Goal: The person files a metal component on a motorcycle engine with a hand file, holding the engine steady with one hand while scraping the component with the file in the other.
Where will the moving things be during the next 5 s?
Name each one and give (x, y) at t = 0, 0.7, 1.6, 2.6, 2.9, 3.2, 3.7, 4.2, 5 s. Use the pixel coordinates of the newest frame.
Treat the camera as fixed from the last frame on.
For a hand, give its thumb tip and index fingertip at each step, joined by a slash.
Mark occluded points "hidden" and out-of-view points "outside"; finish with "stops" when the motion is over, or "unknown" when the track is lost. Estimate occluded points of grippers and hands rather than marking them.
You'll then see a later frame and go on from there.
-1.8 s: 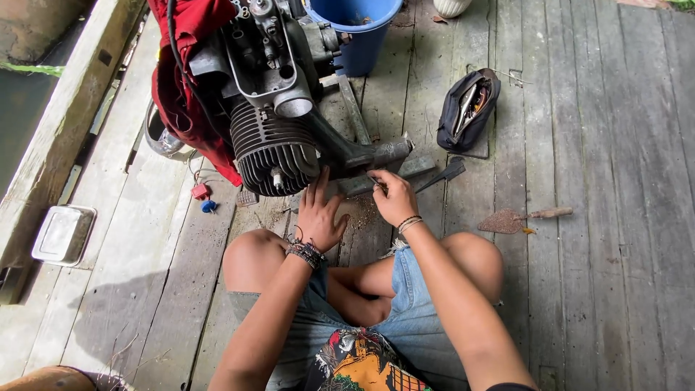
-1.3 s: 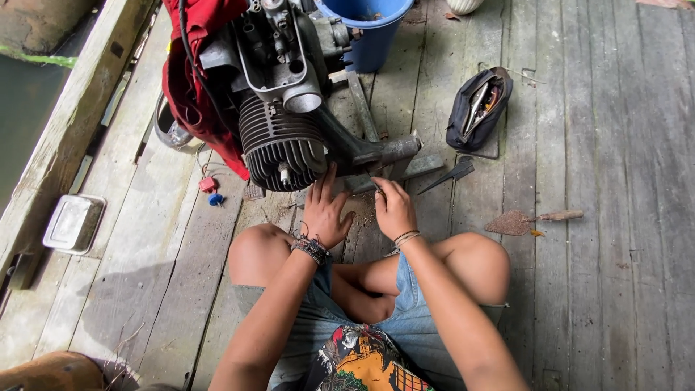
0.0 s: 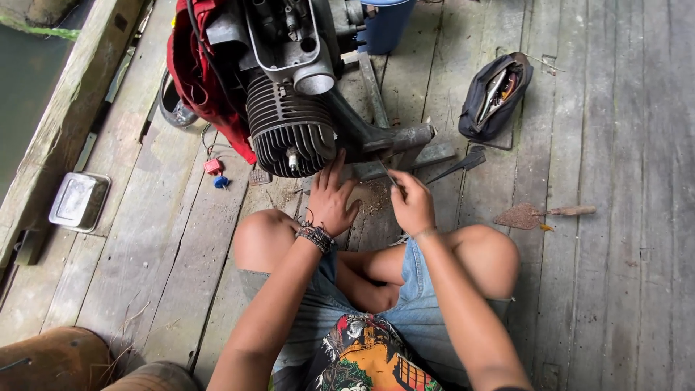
thin metal hand file: (395, 182) (387, 181) (398, 173) (406, 183) (405, 180) (407, 185) (410, 192) (410, 186) (403, 171)
right hand: (396, 191)/(389, 173) (384, 188)/(379, 172) (397, 180)/(387, 166) (418, 197)/(405, 181) (419, 200)/(405, 186) (425, 202)/(411, 188) (430, 213)/(416, 194) (424, 208)/(415, 192) (418, 183)/(405, 167)

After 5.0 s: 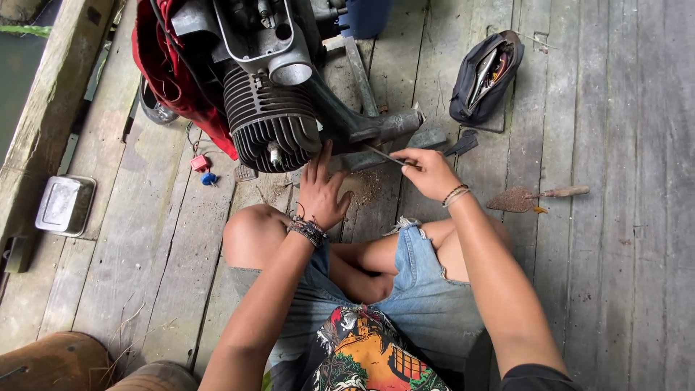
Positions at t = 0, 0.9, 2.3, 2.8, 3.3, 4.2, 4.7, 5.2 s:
thin metal hand file: (393, 159) (378, 157) (398, 175) (398, 171) (396, 178) (385, 164) (385, 160) (380, 162)
right hand: (408, 169)/(395, 154) (378, 165)/(367, 149) (415, 190)/(404, 173) (411, 189)/(404, 171) (411, 199)/(403, 184) (390, 177)/(382, 161) (383, 167)/(374, 153) (377, 169)/(367, 155)

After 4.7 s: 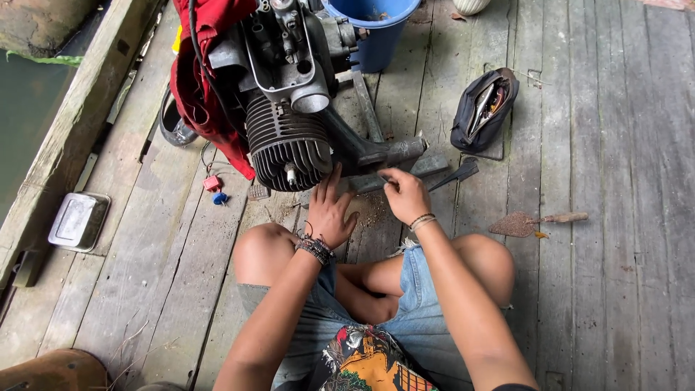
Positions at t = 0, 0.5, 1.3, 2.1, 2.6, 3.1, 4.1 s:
thin metal hand file: (390, 181) (384, 183) (391, 198) (399, 200) (393, 191) (390, 184) (387, 184)
right hand: (387, 188)/(379, 175) (382, 190)/(373, 177) (400, 211)/(392, 196) (413, 224)/(407, 209) (398, 200)/(391, 186) (384, 188)/(377, 173) (383, 189)/(375, 175)

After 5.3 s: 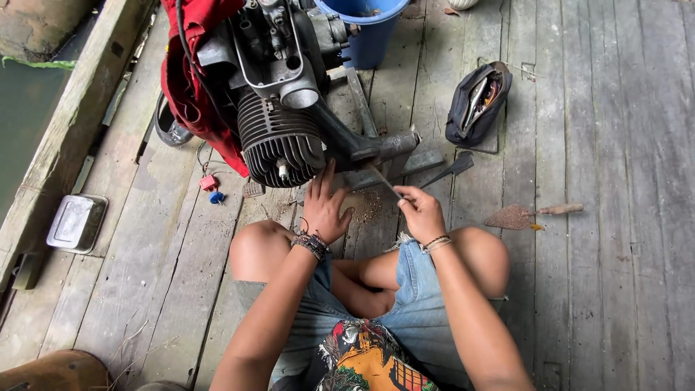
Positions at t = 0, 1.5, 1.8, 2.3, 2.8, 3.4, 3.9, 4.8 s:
right hand: (403, 204)/(395, 189) (394, 210)/(387, 195) (376, 188)/(369, 173) (376, 185)/(367, 171) (388, 193)/(378, 182) (418, 203)/(408, 189) (407, 205)/(398, 190) (412, 214)/(401, 197)

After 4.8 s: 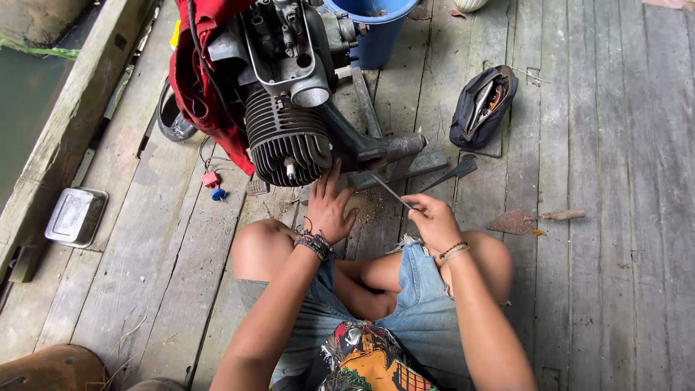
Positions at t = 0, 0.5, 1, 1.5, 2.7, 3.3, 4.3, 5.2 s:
thin metal hand file: (399, 199) (397, 209) (403, 198) (400, 193) (392, 201) (387, 197) (379, 197) (388, 201)
right hand: (413, 215)/(402, 198) (406, 224)/(398, 209) (416, 230)/(411, 212) (415, 229)/(410, 211) (396, 232)/(398, 216) (392, 223)/(393, 215) (391, 223)/(391, 209) (403, 223)/(396, 216)

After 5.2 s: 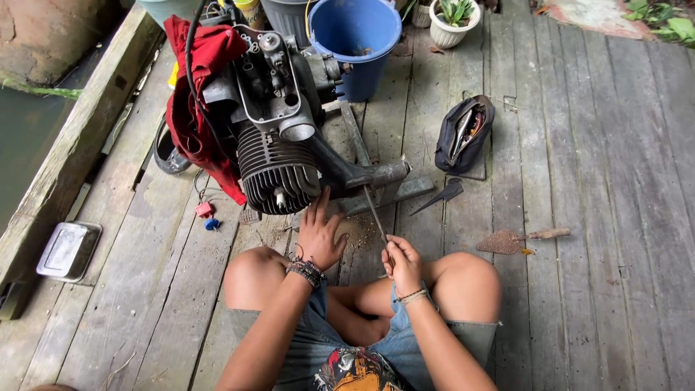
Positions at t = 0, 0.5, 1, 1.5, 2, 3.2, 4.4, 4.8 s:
thin metal hand file: (378, 223) (361, 219) (375, 218) (368, 223) (372, 220) (371, 227) (368, 227) (381, 221)
right hand: (393, 244)/(387, 238) (372, 237)/(366, 255) (381, 239)/(376, 255) (375, 241)/(371, 255) (379, 236)/(370, 252) (378, 243)/(373, 262) (376, 241)/(372, 258) (386, 233)/(389, 247)

